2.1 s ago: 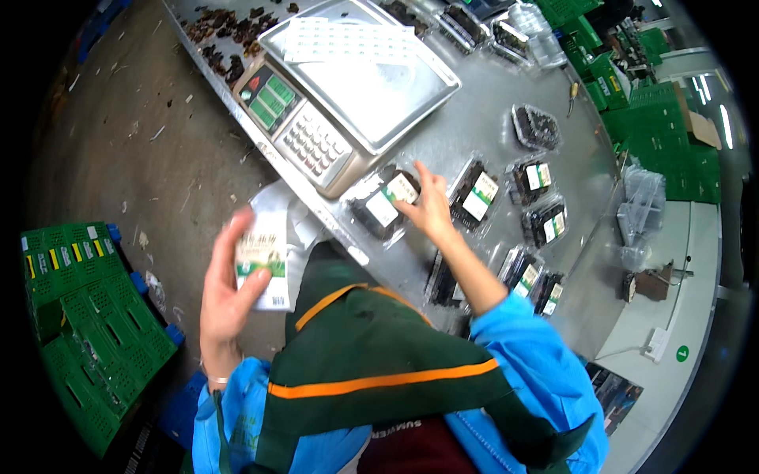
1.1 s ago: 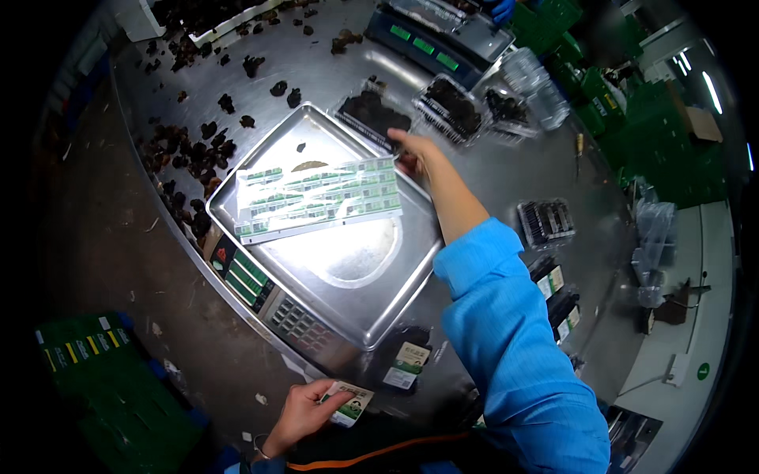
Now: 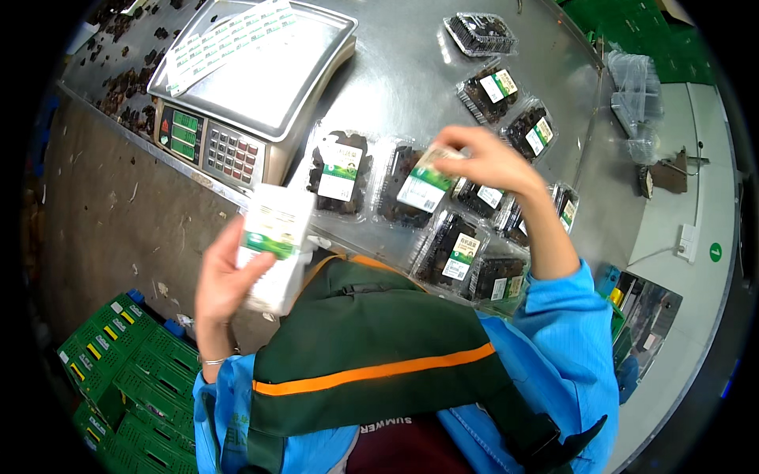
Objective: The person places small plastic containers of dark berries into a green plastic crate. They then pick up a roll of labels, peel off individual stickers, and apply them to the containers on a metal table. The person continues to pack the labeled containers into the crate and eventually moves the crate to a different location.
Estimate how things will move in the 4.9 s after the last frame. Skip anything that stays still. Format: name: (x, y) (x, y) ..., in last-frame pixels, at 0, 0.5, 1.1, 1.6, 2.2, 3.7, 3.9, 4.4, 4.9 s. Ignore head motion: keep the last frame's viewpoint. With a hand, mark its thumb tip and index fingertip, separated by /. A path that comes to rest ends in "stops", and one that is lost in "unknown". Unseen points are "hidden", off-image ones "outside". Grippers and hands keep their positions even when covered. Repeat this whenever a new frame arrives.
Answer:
strip of large product labels: (273, 243) (295, 237) (316, 227) (243, 192) (267, 233) (273, 257) (290, 250) (44, 160) (40, 260)
clear plastic container of dark produce: outside outside (432, 105) (411, 98) stops
clear plastic container of dark produce: (479, 33) (479, 33) (479, 33) (479, 33) (470, 42) (392, 34) stops
clear plastic container of dark produce: outside outside outside outside outside outside outside outside (516, 224)
green and white product label: (427, 181) (410, 178) stops
green and white product label: hidden hidden hidden (438, 76) (414, 96) stops
left hand: (273, 264)/(263, 229) (271, 204)/(272, 191) (306, 174)/(304, 177) (232, 184)/(231, 165) (260, 184)/(263, 180) (253, 214)/(254, 209) (220, 199)/(216, 184) unknown
right hand: (438, 171)/(434, 159) outside/(402, 3) (476, 120)/(481, 119) (448, 85)/(450, 81) (481, 40)/(484, 53) outside outside outside/(490, 0) (525, 240)/(523, 239)

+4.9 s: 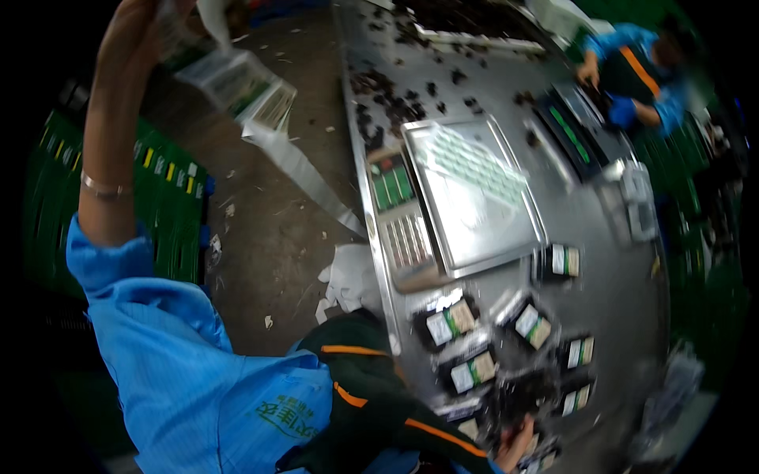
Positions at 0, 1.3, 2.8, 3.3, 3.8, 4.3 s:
strip of large product labels: (231, 83) (367, 140) (349, 248) (349, 248) (349, 248) hidden
sheet of small green stickers: (472, 168) (472, 168) (472, 168) (454, 113) (490, 230) (465, 311)
clear plastic container of dark produce: (528, 397) (536, 328) (539, 337) stops
right hand: (525, 413)/(523, 411) (543, 326)/(561, 303) (438, 346)/(439, 339) (416, 278)/(418, 269) (503, 229)/(515, 208) (497, 342)/(503, 340)

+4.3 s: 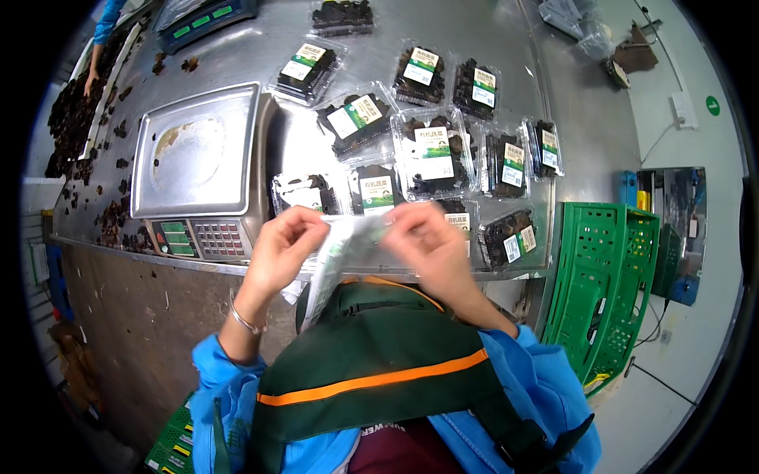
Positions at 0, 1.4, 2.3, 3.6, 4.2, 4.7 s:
sheet of small green stickers: (342, 255) (387, 222) (409, 173) (410, 236) (407, 231) (350, 205)
left hand: (319, 230)/(320, 223) (334, 208)/(335, 192) (356, 204)/(346, 175) (394, 203)/(387, 201) (385, 173)/(391, 174) (291, 149)/(301, 145)
right hand: (405, 223)/(407, 215) (433, 218)/(436, 203) (466, 220)/(475, 182) (461, 208)/(456, 160) (446, 219)/(445, 206) (522, 224)/(538, 226)

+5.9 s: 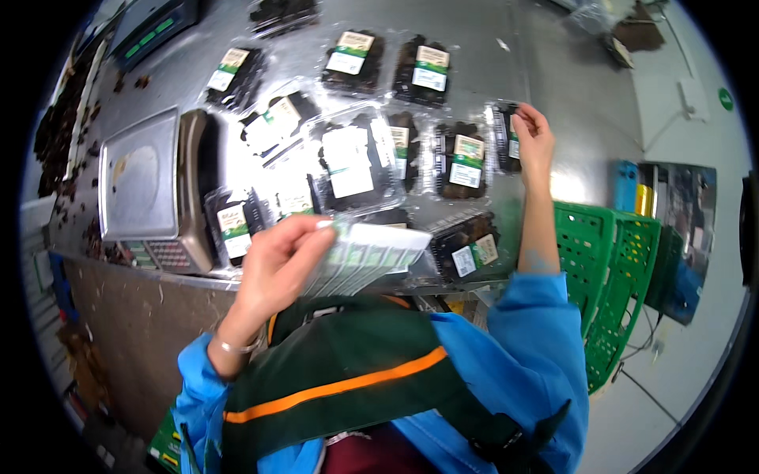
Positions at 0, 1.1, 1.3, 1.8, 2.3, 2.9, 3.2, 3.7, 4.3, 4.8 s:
sheet of small green stickers: (362, 255) (287, 256) (288, 249) (272, 245) (291, 252) (281, 252) (272, 256) (248, 279) (186, 316) (228, 309)
left hand: (323, 236)/(326, 233) (269, 278)/(259, 244) (261, 281)/(255, 252) (234, 261)/(230, 237) (247, 236)/(253, 238) (255, 194)/(262, 207) (239, 206)/(242, 226) (214, 252)/(214, 238) (158, 303)/(162, 292) (209, 283)/(218, 285)
right hand: (508, 123)/(512, 111) (416, 141)/(425, 134) (417, 143)/(436, 135) (289, 253)/(282, 216) (289, 232)/(279, 193) (306, 212)/(304, 198) (451, 65)/(468, 64) (360, 67)/(383, 57) (324, 198)/(329, 175) (221, 284)/(219, 276)

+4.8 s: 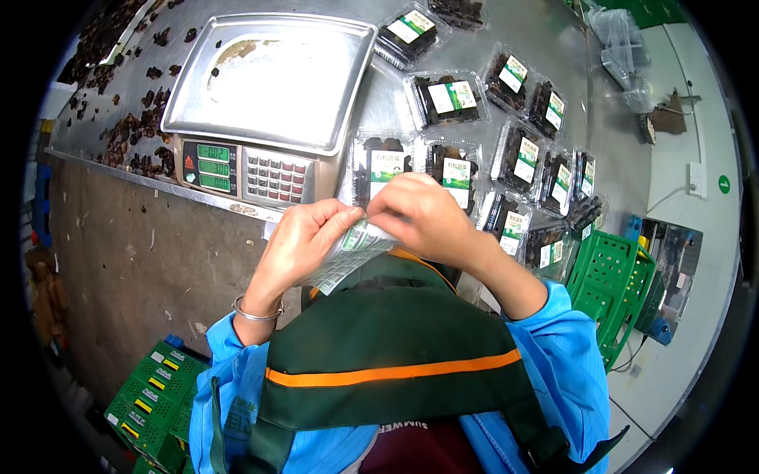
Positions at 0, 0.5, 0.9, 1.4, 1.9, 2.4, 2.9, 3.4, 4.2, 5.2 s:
strip of large product labels: hidden hidden hidden hidden hidden hidden (288, 253) (288, 253) (376, 271) (418, 251)
sheet of small green stickers: (352, 251) (347, 197) (388, 201) (408, 214) (361, 198) (281, 157) (286, 118) stops
small green sticker: hidden hidden hidden hidden hidden (458, 42) (434, 6) (303, 81) (418, 250) (475, 216)
left hand: (351, 213)/(349, 220) (307, 215)/(288, 170) (350, 195)/(348, 165) (368, 183)/(369, 180) (327, 159)/(327, 170) (242, 120)/(235, 101) (222, 139)/(200, 122) (318, 258)/(293, 245) (372, 278)/(377, 270) (413, 249)/(414, 241)
right hand: (383, 215)/(383, 205) (407, 159)/(413, 142) (418, 163)/(428, 102) (447, 164)/(445, 166) (441, 61)/(443, 54) (458, 44)/(464, 43) (438, 12)/(437, 13) (317, 85)/(318, 84) (425, 252)/(423, 245) (449, 244)/(454, 235)

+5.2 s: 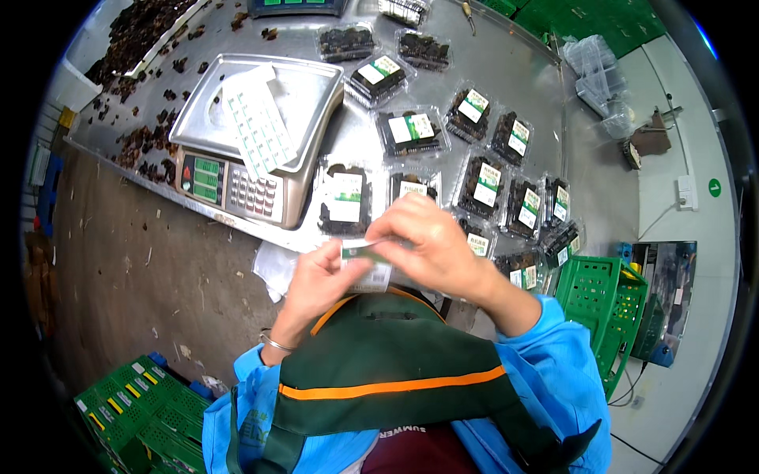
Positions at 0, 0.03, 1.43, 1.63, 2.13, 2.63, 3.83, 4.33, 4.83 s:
strip of large product labels: (365, 264) (364, 259) (304, 125) (276, 130) (294, 180) (363, 205) (243, 218) (269, 195) (299, 170)
clear plastic container of dark produce: (403, 9) (403, 9) (403, 9) (403, 9) (423, 5) (425, 96) stops
green and white product label: (362, 248) (355, 215) (353, 26) stops
green and white product label: hidden hidden (447, 15) (420, 49) (429, 38) stops
left hand: (359, 260)/(362, 255) (355, 257)/(357, 252) (302, 150)/(295, 131) (280, 137)/(255, 109) (290, 191)/(287, 163) (356, 194)/(355, 198) (241, 213)/(236, 191) (265, 195)/(266, 188) (294, 164)/(292, 172)
right hand: (378, 242)/(381, 233) (384, 201)/(388, 190) (453, 24)/(457, 25) (425, 50)/(446, 35) (445, 33)/(448, 13) (397, 189)/(391, 163) (294, 117)/(297, 113) (444, 77)/(448, 80) (314, 155)/(305, 138)

